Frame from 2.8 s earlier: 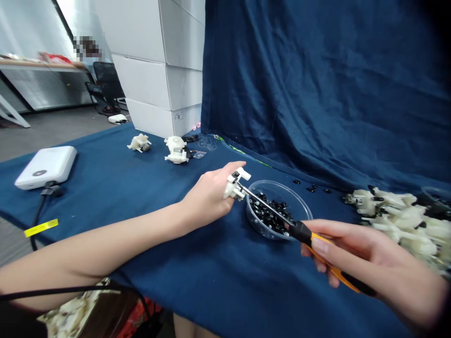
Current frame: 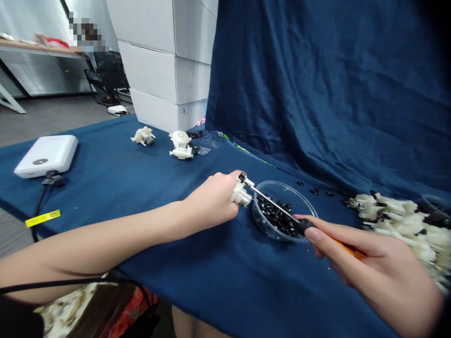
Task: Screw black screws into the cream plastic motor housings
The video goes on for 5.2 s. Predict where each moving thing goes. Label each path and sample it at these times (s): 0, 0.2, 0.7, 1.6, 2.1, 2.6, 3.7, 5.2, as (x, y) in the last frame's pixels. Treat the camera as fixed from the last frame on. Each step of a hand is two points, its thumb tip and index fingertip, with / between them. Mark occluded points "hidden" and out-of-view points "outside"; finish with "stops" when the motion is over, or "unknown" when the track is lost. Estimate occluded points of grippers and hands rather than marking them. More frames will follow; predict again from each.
orange and black screwdriver: (303, 226) (304, 228) (307, 227) (355, 207) (348, 199) (339, 217) outside outside
cream plastic motor housing: (241, 192) (242, 192) (243, 191) (248, 175) (294, 233) (303, 247) (352, 208) outside
left hand: (232, 200)/(248, 186) (232, 200)/(249, 181) (232, 200)/(250, 185) (251, 201)/(246, 174) (264, 280)/(273, 231) (268, 306)/(293, 260) (274, 213)/(291, 172) (253, 178)/(248, 169)
right hand: (307, 233)/(294, 224) (305, 237)/(295, 238) (312, 239)/(304, 222) (347, 214)/(329, 222) (300, 195)/(285, 192) (294, 222)/(279, 210) (366, 191)/(357, 189) outside

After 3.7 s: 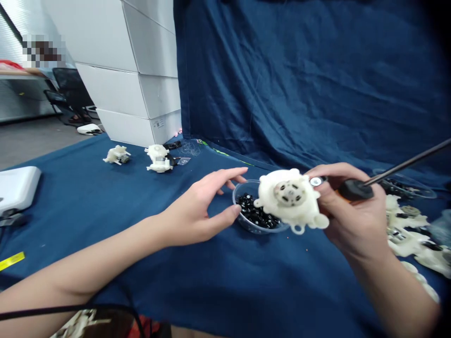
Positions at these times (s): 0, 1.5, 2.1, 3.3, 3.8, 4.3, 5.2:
orange and black screwdriver: (358, 189) outside outside (298, 180) (290, 191) (286, 188) (316, 189)
cream plastic motor housing: (290, 199) outside outside stops
cream plastic motor housing: (160, 165) (160, 165) (160, 165) (160, 165) (160, 165) (163, 163) (225, 170)
left hand: (242, 213)/(252, 174) (227, 183)/(224, 174) (227, 187)/(223, 182) (228, 188)/(226, 184) (147, 160)/(144, 155) (176, 172)/(170, 159) (224, 154)/(225, 162)
right hand: (305, 182)/(302, 180) outside (418, 277)/(424, 265) (291, 180)/(288, 179) (282, 189)/(279, 186) (279, 189)/(277, 187) (301, 182)/(298, 183)

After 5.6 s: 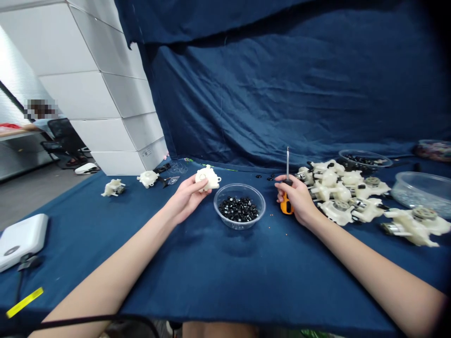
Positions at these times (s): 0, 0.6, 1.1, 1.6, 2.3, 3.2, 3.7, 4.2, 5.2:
orange and black screwdriver: (288, 183) (285, 187) (271, 184) (271, 186) (270, 188) (239, 194) (240, 195) (266, 183) (264, 193)
cream plastic motor housing: (207, 178) (205, 179) (200, 183) (203, 178) (201, 176) (197, 181) (199, 181) (202, 178) (224, 199)
small black screw: hidden hidden hidden hidden hidden hidden hidden (247, 184) (238, 189)
left hand: (211, 180)/(211, 174) (208, 180)/(206, 171) (207, 177)/(201, 174) (213, 185)/(197, 170) (202, 177)/(196, 161) (205, 187)/(196, 170) (206, 188)/(196, 172) (213, 186)/(204, 163) (230, 195)/(233, 189)
right hand: (274, 179)/(273, 181) (264, 181)/(262, 181) (251, 181)/(248, 182) (254, 182)/(252, 182) (250, 183)/(253, 185) (235, 212)/(230, 212) (236, 209)/(234, 207) (245, 186)/(244, 185) (239, 190)/(235, 186)

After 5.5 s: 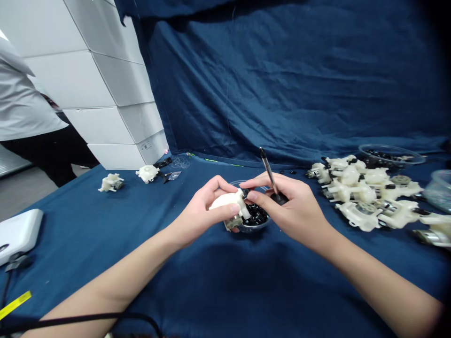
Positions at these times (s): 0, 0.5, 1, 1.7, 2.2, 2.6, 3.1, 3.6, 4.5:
orange and black screwdriver: (278, 197) (273, 208) (272, 206) (272, 198) (274, 194) (269, 197) (263, 201) stops
cream plastic motor housing: (231, 208) (227, 218) (231, 223) (205, 199) (206, 199) (208, 200) (209, 200) (208, 200) (213, 198)
small black screw: (245, 192) hidden hidden (205, 178) (205, 179) (207, 181) stops
left hand: (245, 202)/(236, 196) (236, 195)/(238, 198) (242, 199)/(241, 212) (206, 174)/(212, 184) (206, 175)/(213, 185) (207, 175)/(213, 185) (208, 175)/(214, 184) (208, 174)/(213, 184) (214, 177)/(215, 187)
right hand: (248, 192)/(240, 188) (245, 202)/(231, 202) (240, 204)/(230, 200) (262, 200)/(252, 193) (269, 204)/(254, 176) unknown

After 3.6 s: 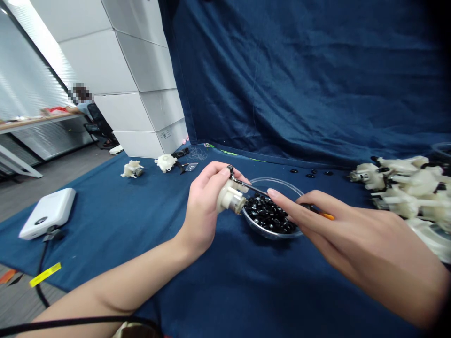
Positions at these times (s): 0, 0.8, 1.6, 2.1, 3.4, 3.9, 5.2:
orange and black screwdriver: (303, 207) (301, 207) hidden hidden (312, 217) (299, 197) (299, 202)
cream plastic motor housing: (231, 196) (236, 195) (233, 193) (237, 196) (228, 187) (220, 174) (223, 176)
small black screw: (231, 172) (233, 171) (239, 175) (244, 182) (234, 172) (228, 158) (228, 161)
left hand: (233, 165)/(238, 178) (240, 170)/(239, 181) (264, 200)/(259, 156) (264, 211)/(270, 164) (257, 198)/(245, 164) (247, 169)/(235, 158) (244, 176)/(242, 152)

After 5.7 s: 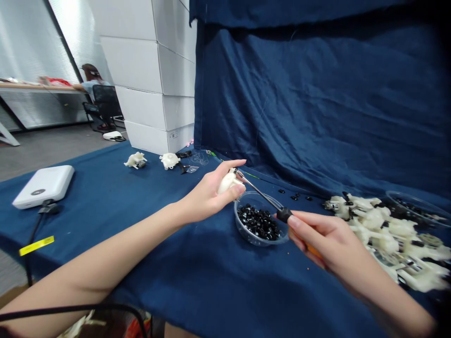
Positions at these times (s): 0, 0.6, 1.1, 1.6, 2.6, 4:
left hand: (246, 190)/(247, 165) (246, 190)/(246, 169) (246, 182)/(243, 168) (247, 182)/(244, 164) (249, 191)/(247, 172) (250, 191)/(247, 176)
right hand: (288, 218)/(281, 229) (290, 216)/(289, 224) (287, 216)/(284, 203) (285, 217)/(287, 207) (289, 220)/(290, 228) (284, 221)/(282, 216)

